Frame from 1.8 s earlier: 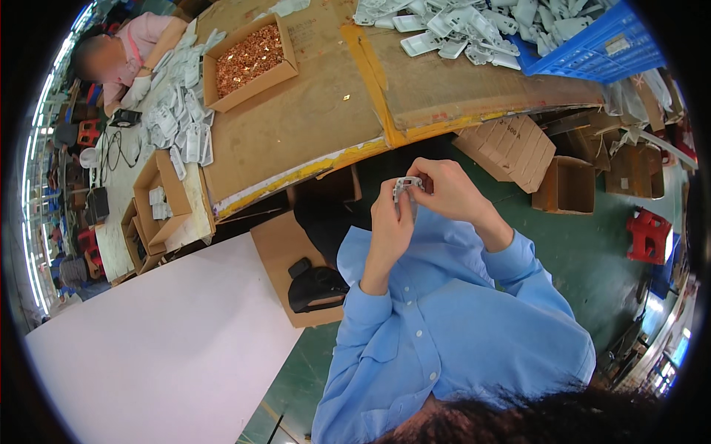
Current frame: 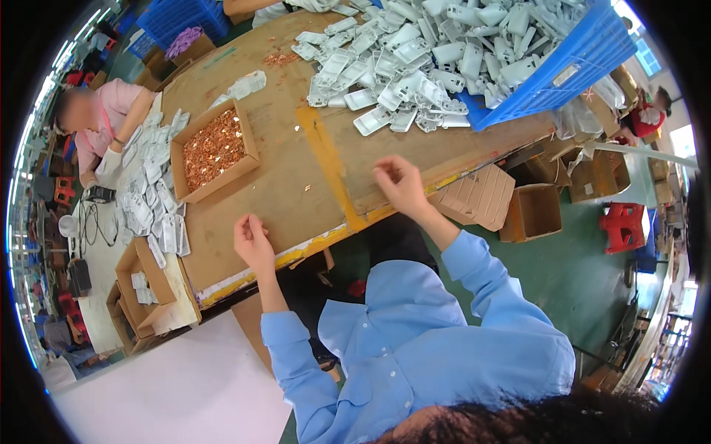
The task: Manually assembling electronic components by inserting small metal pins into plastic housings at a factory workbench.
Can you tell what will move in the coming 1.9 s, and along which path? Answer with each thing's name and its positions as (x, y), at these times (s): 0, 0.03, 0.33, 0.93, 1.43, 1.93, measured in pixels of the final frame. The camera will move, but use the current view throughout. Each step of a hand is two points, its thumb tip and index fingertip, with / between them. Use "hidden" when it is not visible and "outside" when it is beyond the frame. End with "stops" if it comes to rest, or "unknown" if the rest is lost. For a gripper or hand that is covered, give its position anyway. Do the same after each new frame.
white plastic housing: hidden hidden hidden (408, 91) (280, 224) (284, 205)
left hand: (248, 216)/(248, 213) (251, 216)/(251, 213) (256, 212)/(259, 211) (261, 207)/(263, 205) (255, 217)/(255, 202) (274, 208)/(263, 196)
right hand: (374, 170)/(376, 166) (382, 163)/(383, 160) (421, 103)/(433, 96) (398, 99)/(407, 97) (295, 244)/(286, 240) (296, 228)/(290, 222)

